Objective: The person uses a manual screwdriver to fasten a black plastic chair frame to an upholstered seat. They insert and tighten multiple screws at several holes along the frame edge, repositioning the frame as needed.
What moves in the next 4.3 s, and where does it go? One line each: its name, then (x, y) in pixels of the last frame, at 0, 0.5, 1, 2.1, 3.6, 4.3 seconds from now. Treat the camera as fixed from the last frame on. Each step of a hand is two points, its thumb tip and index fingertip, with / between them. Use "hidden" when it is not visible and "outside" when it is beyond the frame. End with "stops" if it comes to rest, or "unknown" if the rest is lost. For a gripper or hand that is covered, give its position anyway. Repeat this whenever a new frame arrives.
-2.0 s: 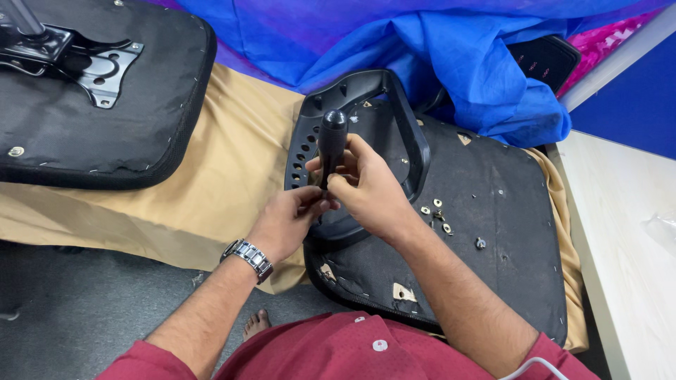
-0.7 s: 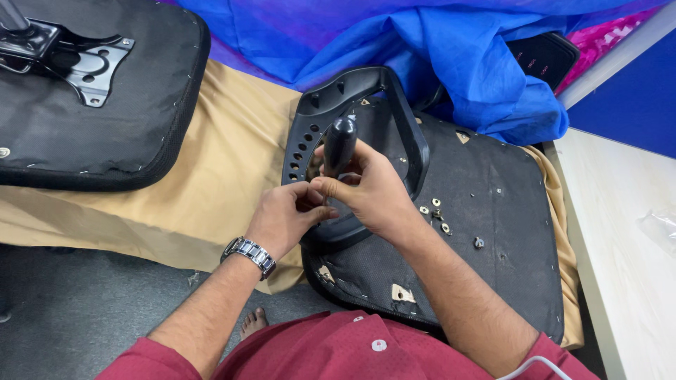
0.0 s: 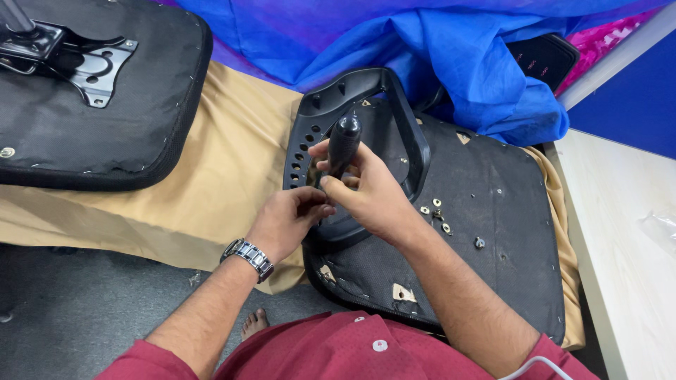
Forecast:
black-handled screwdriver: (340, 156) (340, 160) (341, 156) (344, 155) (366, 171) (371, 175)
left hand: (331, 210)/(330, 204) (328, 204)/(328, 197) (330, 201)/(326, 195) (337, 206)/(326, 204) (346, 208)/(342, 200) (342, 207)/(343, 197)
right hand: (320, 181)/(317, 151) (319, 182)/(321, 148) (322, 178)/(330, 147) (329, 167)/(340, 139) (357, 187)/(359, 154) (362, 181)/(369, 145)

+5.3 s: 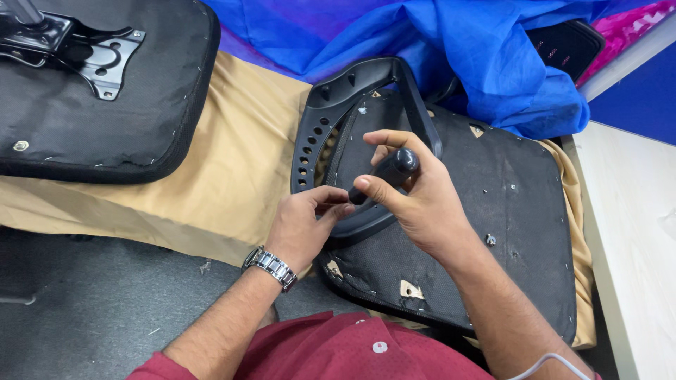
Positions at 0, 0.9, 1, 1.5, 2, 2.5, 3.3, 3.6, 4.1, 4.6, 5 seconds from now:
black-handled screwdriver: (380, 177) (380, 172) (373, 169) (371, 169) (372, 168) (377, 169) (371, 166) (371, 164) (370, 165) (373, 163) (376, 165)
right hand: (357, 185)/(367, 142) (363, 178)/(377, 127) (365, 174)/(377, 122) (371, 175)/(376, 127) (362, 175)/(372, 125) (359, 172)/(370, 130) (359, 173)/(370, 128) (365, 170)/(370, 120) (360, 175)/(371, 129) (363, 172)/(377, 121) (363, 168)/(374, 123)

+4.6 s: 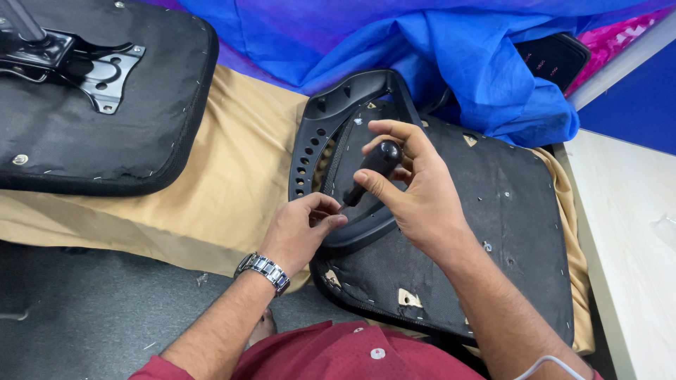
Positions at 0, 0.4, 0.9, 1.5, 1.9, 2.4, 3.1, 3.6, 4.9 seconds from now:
black-handled screwdriver: (370, 171) (373, 173) (370, 171) (364, 174) (360, 172) (356, 163) (375, 202) (383, 176) (389, 176)
left hand: (343, 220)/(337, 211) (343, 221)/(341, 210) (343, 214)/(344, 201) (338, 219)/(334, 212) (332, 216)/(334, 212) (316, 221)/(325, 218) (322, 218)/(326, 214) (304, 214)/(282, 207) (319, 227)/(320, 224)
right hand: (360, 179)/(373, 131) (360, 176)/(369, 133) (366, 169)/(376, 123) (351, 180)/(362, 129) (344, 179)/(353, 129) (337, 183)/(341, 152) (361, 196)/(357, 192) (380, 164)/(373, 168) (387, 162)/(381, 166)

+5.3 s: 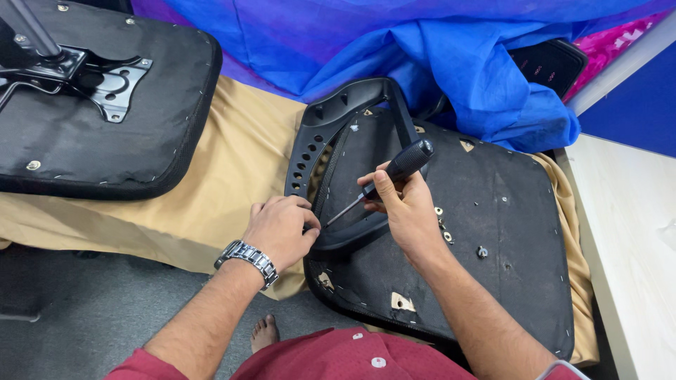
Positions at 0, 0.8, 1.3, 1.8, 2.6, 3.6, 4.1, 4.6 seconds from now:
black-handled screwdriver: (380, 183) (370, 186) (369, 188) (358, 191) (355, 187) (356, 192) (354, 192) (362, 195)
left hand: (312, 233)/(315, 235) (308, 234)/(317, 233) (311, 233)/(317, 235) (300, 231)/(317, 234) (299, 231)/(315, 234) (299, 230)/(315, 231) (301, 232)/(314, 235) (296, 226)/(311, 231)
right hand: (379, 170)/(375, 173) (359, 189)/(361, 180) (353, 195)/(356, 185) (347, 211)/(348, 171) (341, 201)/(363, 154) (348, 199)/(361, 153) (350, 199)/(363, 149) (350, 200)/(371, 149)

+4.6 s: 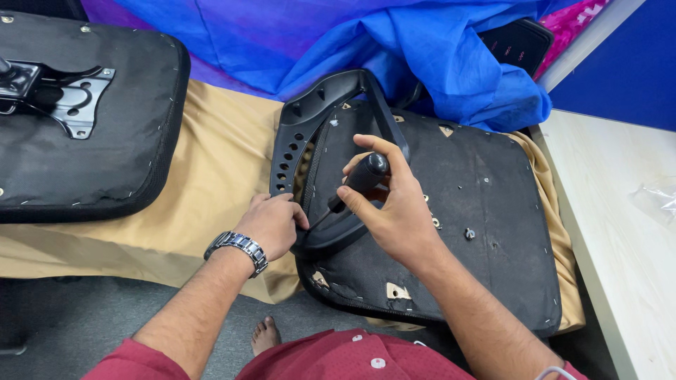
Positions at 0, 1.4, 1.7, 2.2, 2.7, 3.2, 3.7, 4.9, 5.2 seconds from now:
black-handled screwdriver: (352, 188) (367, 190) (430, 197) (473, 272) (476, 272) (479, 264) (441, 274) (396, 270) (395, 273)
black plastic armrest frame: (338, 157) (338, 157) (338, 157) (338, 157) (338, 157) (338, 157) (338, 157) (345, 164) (322, 154)
left hand: (288, 225)/(303, 229) (310, 234)/(306, 233) (343, 205)/(339, 203) (426, 226)/(426, 223) (433, 240)/(429, 225) (410, 239)/(408, 238) (336, 265)/(337, 283) (297, 189)/(301, 196) (301, 200)/(297, 204)
right hand: (340, 195)/(357, 141) (359, 185)/(381, 139) (427, 173)/(453, 142) (432, 222)/(428, 233) (433, 232)/(432, 241) (455, 219)/(449, 219) (408, 217)/(402, 222) (398, 202)/(379, 211) (377, 212)/(365, 222)

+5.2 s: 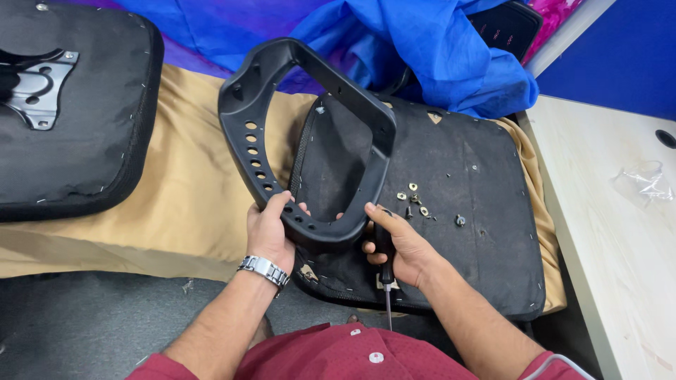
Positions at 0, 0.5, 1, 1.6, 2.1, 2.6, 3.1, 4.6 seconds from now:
black-handled screwdriver: (386, 266) (403, 242) (413, 246) (388, 169) (390, 171) (392, 163) (366, 154) (356, 157)
black plastic armrest frame: (308, 145) (302, 153) (300, 155) (310, 162) (315, 165) (324, 169) (320, 166) (318, 164)
left hand: (287, 193)/(282, 197) (307, 196)/(300, 224) (257, 181)/(261, 185) (297, 208)/(285, 215) (318, 210)/(319, 195) (346, 207)/(342, 205) (339, 210)/(337, 201) (336, 205)/(337, 200)
right hand: (366, 205)/(354, 214) (385, 186)/(375, 195) (383, 192)/(391, 183) (425, 133)/(415, 137) (415, 154)/(414, 147) (373, 160)/(385, 133) (349, 179)/(352, 155) (343, 182)/(347, 143)

